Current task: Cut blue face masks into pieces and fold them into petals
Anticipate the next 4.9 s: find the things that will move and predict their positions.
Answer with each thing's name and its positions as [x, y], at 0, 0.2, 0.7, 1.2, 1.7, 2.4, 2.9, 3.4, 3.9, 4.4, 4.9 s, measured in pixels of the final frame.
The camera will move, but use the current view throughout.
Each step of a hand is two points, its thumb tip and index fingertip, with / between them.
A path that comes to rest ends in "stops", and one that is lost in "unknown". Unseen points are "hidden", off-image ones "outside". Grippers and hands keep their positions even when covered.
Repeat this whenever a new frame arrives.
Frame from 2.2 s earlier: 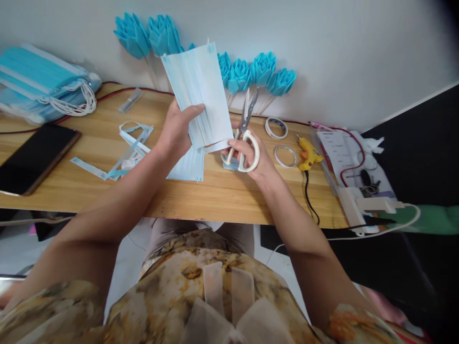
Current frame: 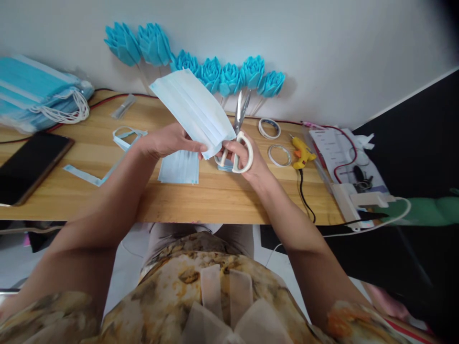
light blue face mask: [195, 111] [194, 111] [194, 110] [197, 113] [199, 109] [181, 87] [154, 70] [180, 76] [184, 79] stops
white-handled scissors: [237, 136] [236, 135] [244, 131] [246, 130] [244, 131] [235, 131] [218, 146] [222, 140] stops
left hand: [204, 144]/[209, 125] [205, 144]/[208, 126] [205, 149]/[200, 149] [200, 149]/[200, 142] [202, 130]/[213, 122] [204, 116]/[196, 105] [185, 97]/[174, 84] [206, 111]/[197, 102] [211, 113]/[200, 107] [211, 114]/[200, 106] [209, 113]/[198, 104]
right hand: [221, 140]/[224, 135] [222, 140]/[225, 136] [229, 134]/[230, 122] [231, 133]/[232, 119] [227, 136]/[229, 122] [224, 135]/[221, 128] [216, 146]/[202, 149] [219, 140]/[207, 140] [219, 143]/[209, 142] [220, 143]/[209, 140] [219, 143]/[208, 138]

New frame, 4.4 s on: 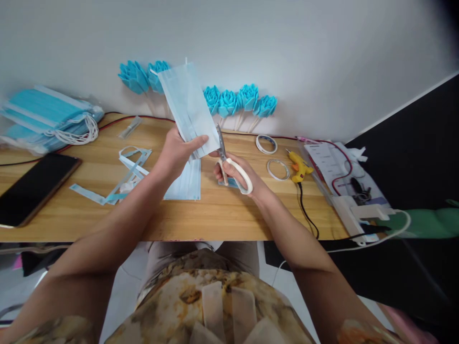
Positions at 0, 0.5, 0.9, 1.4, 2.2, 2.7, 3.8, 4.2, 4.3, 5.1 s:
light blue face mask: [189, 109] [189, 109] [189, 109] [188, 109] [188, 109] [187, 111] [201, 122] [202, 123] [202, 123] [192, 126]
right hand: [221, 162]/[210, 158] [220, 162]/[209, 156] [219, 161]/[208, 158] [218, 162]/[210, 160] [215, 163]/[210, 162] [214, 165]/[208, 161] [215, 162]/[220, 169] [215, 162]/[220, 169] [214, 163]/[221, 169] [210, 165]/[217, 170]

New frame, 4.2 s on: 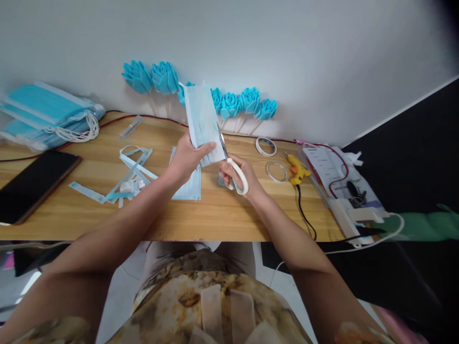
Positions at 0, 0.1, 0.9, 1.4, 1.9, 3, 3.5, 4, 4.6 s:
light blue face mask: [204, 124] [204, 124] [194, 126] [203, 134] [205, 135] [204, 137] [200, 139] [207, 145] [208, 147]
left hand: [218, 144]/[208, 134] [218, 144]/[208, 134] [209, 133]/[202, 128] [217, 143]/[209, 136] [218, 145]/[209, 135] [219, 145]/[210, 136] [210, 131]/[203, 133] [216, 139]/[209, 140] [217, 140]/[211, 143]

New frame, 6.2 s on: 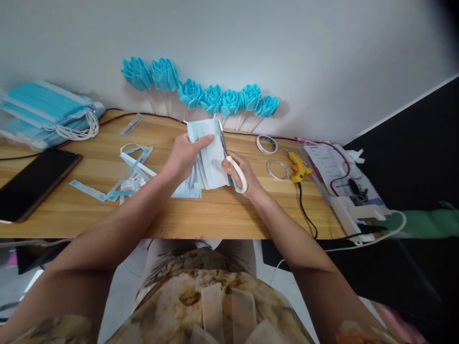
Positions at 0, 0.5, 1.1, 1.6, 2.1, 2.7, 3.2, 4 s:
light blue face mask: [208, 153] [210, 156] [210, 156] [211, 157] [208, 156] [210, 164] [209, 165] [188, 136]
left hand: [217, 135]/[210, 137] [219, 136]/[212, 139] [219, 136]/[213, 140] [220, 136]/[214, 141] [215, 130]/[210, 137] [222, 139]/[214, 145] [222, 139]/[215, 144] [196, 125]/[190, 116]

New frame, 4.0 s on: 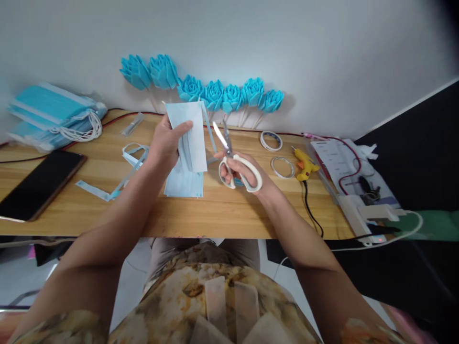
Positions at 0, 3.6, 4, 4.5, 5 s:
light blue face mask: [189, 136] [189, 121] [185, 122] stops
left hand: [196, 123]/[190, 115] [215, 130]/[211, 145] [213, 133]/[208, 148] [209, 135]/[205, 148] [214, 135]/[208, 151]

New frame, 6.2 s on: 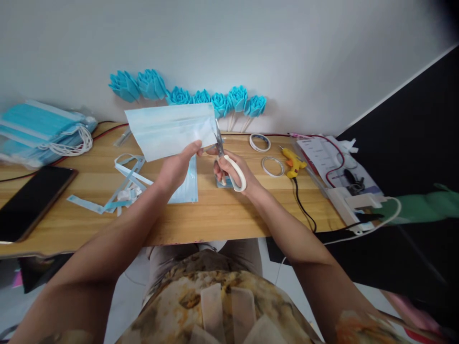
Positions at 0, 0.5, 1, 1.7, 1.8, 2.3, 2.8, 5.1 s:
light blue face mask: [173, 130] [172, 130] [171, 129] [184, 137] [184, 137] [184, 137] [185, 134] [177, 135]
right hand: [216, 157]/[206, 153] [216, 157]/[206, 154] [215, 158]/[205, 155] [220, 154]/[218, 163] [220, 154]/[218, 163] [219, 152]/[221, 166] [217, 154]/[221, 166] [211, 159]/[216, 165]

